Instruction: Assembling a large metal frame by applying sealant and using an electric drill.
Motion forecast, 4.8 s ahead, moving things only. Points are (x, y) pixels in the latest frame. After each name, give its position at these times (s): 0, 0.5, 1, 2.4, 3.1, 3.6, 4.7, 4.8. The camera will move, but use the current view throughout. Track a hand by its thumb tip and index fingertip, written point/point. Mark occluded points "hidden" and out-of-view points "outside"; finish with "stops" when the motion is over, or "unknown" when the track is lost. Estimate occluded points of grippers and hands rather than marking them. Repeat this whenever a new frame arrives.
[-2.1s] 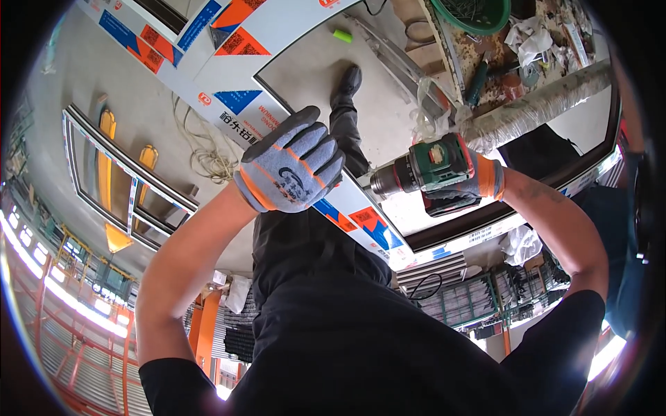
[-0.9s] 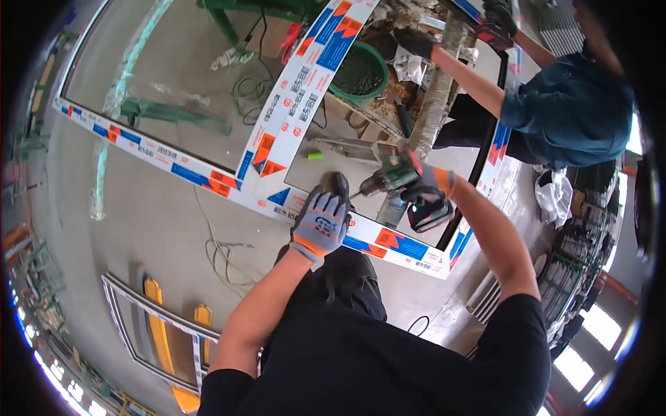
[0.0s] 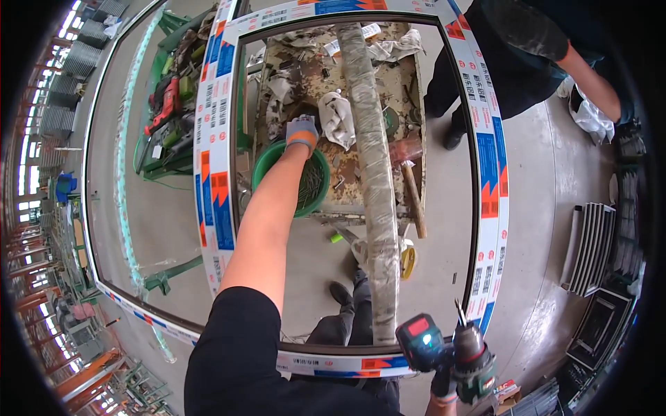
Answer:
green cordless drill: (463, 364) (460, 360) (394, 397) (348, 315) (324, 286) stops
long metal screw: hidden hidden (269, 316) (264, 279) (253, 279) (254, 283) stops
left hand: (305, 128)/(304, 125) (308, 115)/(304, 106) (266, 318)/(268, 308) (218, 240)/(210, 216) (229, 238)/(238, 217) (238, 241)/(205, 202) (241, 239)/(247, 210) (241, 239)/(247, 210)
right hand: (444, 352)/(448, 343) (436, 333)/(428, 332) (381, 401)/(383, 395) (343, 334)/(339, 332) (318, 310)/(314, 291) (316, 313)/(309, 298) stops

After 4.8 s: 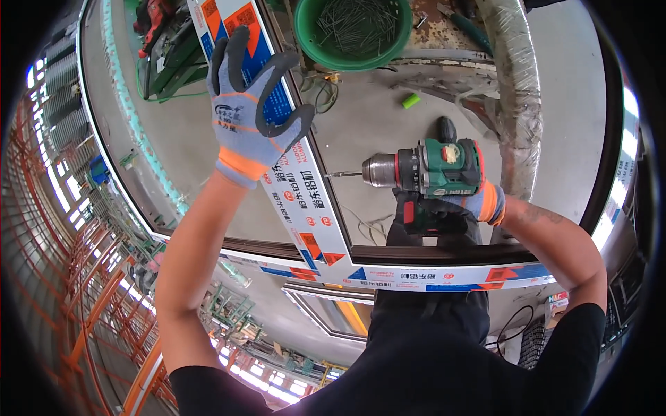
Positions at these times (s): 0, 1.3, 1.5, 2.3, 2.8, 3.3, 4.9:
green cordless drill: (437, 171) (421, 178) (425, 174) (420, 181) (407, 175) (410, 178) (528, 322)
left hand: (298, 108)/(298, 56) (295, 111)/(290, 54) (307, 112)/(235, 50) (303, 122)/(240, 58) (303, 120)/(240, 59) (300, 114)/(240, 58) (354, 64)/(349, 56)
right hand: (430, 206)/(416, 187) (420, 199)/(403, 175) (423, 194)/(408, 174) (413, 199)/(403, 178) (417, 191)/(394, 175) (410, 180)/(389, 147) (529, 314)/(532, 308)

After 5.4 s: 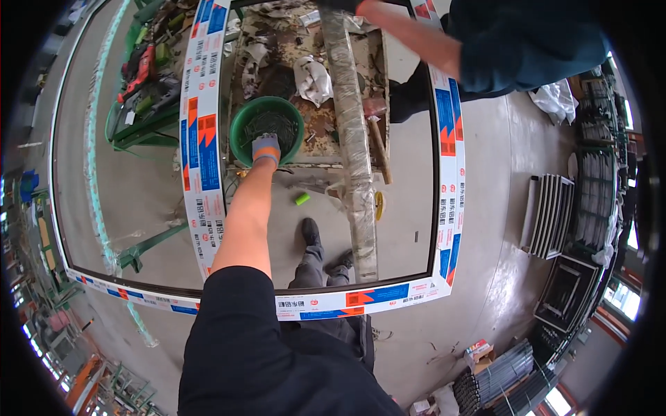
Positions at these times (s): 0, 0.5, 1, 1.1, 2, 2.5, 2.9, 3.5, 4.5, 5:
green cordless drill: (417, 370) (405, 383) (456, 343) (467, 331) (470, 269) (439, 304) (387, 331) (341, 263) (343, 259) (359, 228)
long metal screw: hidden hidden hidden hidden hidden hidden hidden (411, 263) (416, 234) (426, 199)
left hand: (273, 142)/(273, 139) (256, 127)/(251, 122) (336, 209)/(322, 193) (375, 245)/(366, 230) (440, 275)/(436, 269) (431, 328)/(431, 322) (432, 321)/(428, 317) (416, 265)/(409, 265) (409, 237)/(403, 234) (420, 217)/(415, 205)
right hand: (401, 380)/(403, 376) (395, 382)/(399, 382) (449, 345)/(452, 346) (461, 336)/(464, 336) (482, 280)/(490, 235) (451, 295)/(418, 282) (415, 310)/(348, 326) (360, 247)/(296, 250) (354, 242)/(302, 255) (370, 208)/(321, 216)

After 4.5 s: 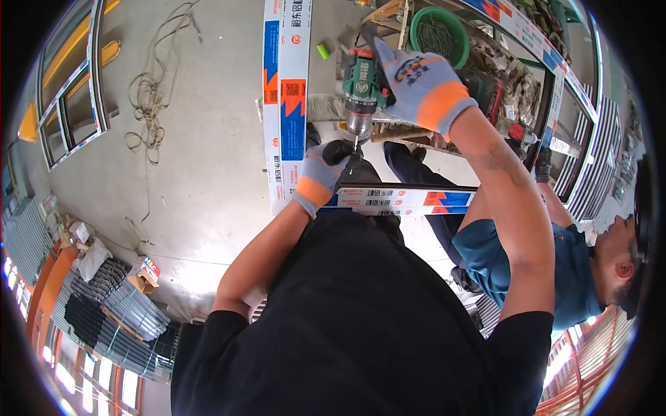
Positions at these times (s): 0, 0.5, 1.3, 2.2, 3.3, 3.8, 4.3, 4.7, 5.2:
green cordless drill: (363, 83) (371, 105) (375, 120) (371, 119) (373, 120) (371, 124) (368, 126) (369, 133) (369, 132)
long metal screw: (352, 167) (367, 178) (364, 179) (363, 183) (361, 183) hidden hidden hidden hidden
left hand: (349, 160)/(351, 153) (348, 173)/(357, 167) (345, 178)/(353, 173) (377, 111)/(374, 103) (377, 114)/(375, 107) (377, 121)/(374, 112) (375, 128)/(372, 117) (373, 131)/(369, 121) (310, 85)/(271, 56)
right hand: (386, 99)/(382, 40) (398, 120)/(389, 68) (399, 142)/(395, 87) (393, 137)/(387, 86) (393, 135)/(385, 87) (393, 144)/(387, 93) (393, 137)/(386, 100) (392, 149)/(385, 109) (392, 154)/(391, 113)

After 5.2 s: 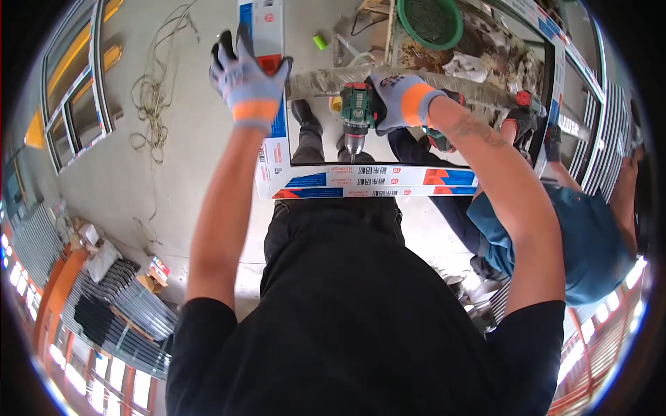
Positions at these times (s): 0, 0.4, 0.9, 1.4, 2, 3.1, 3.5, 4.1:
green cordless drill: (358, 108) (372, 112) (381, 111) (364, 101) (361, 115) (376, 111) (371, 111) (376, 110)
left hand: (291, 60)/(249, 35) (291, 41)/(242, 18) (285, 49)/(251, 28) (286, 45)/(251, 25) (285, 46)/(256, 33) (284, 44)/(252, 29) (282, 47)/(257, 34) (283, 41)/(247, 23)
right hand: (384, 129)/(381, 88) (390, 129)/(394, 127) (392, 133)/(394, 130) (382, 115)/(381, 112) (382, 130)/(383, 126) (395, 128)/(394, 124) (391, 128)/(389, 123) (398, 130)/(395, 127)

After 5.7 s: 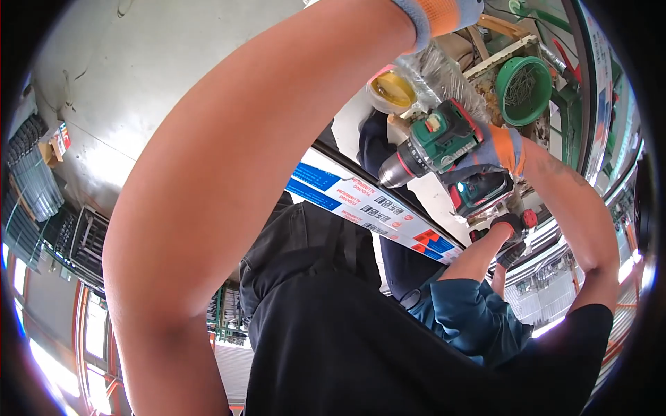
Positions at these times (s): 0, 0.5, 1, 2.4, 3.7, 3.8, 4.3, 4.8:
green cordless drill: (441, 140) (434, 136) (490, 145) (400, 61) outside outside outside (544, 38)
left hand: outside outside (473, 19)/outside unknown
right hand: (446, 174)/(446, 161) (447, 177)/(442, 161) (496, 185)/(510, 163) (420, 31)/(436, 63) outside outside outside (542, 25)/(520, 52)

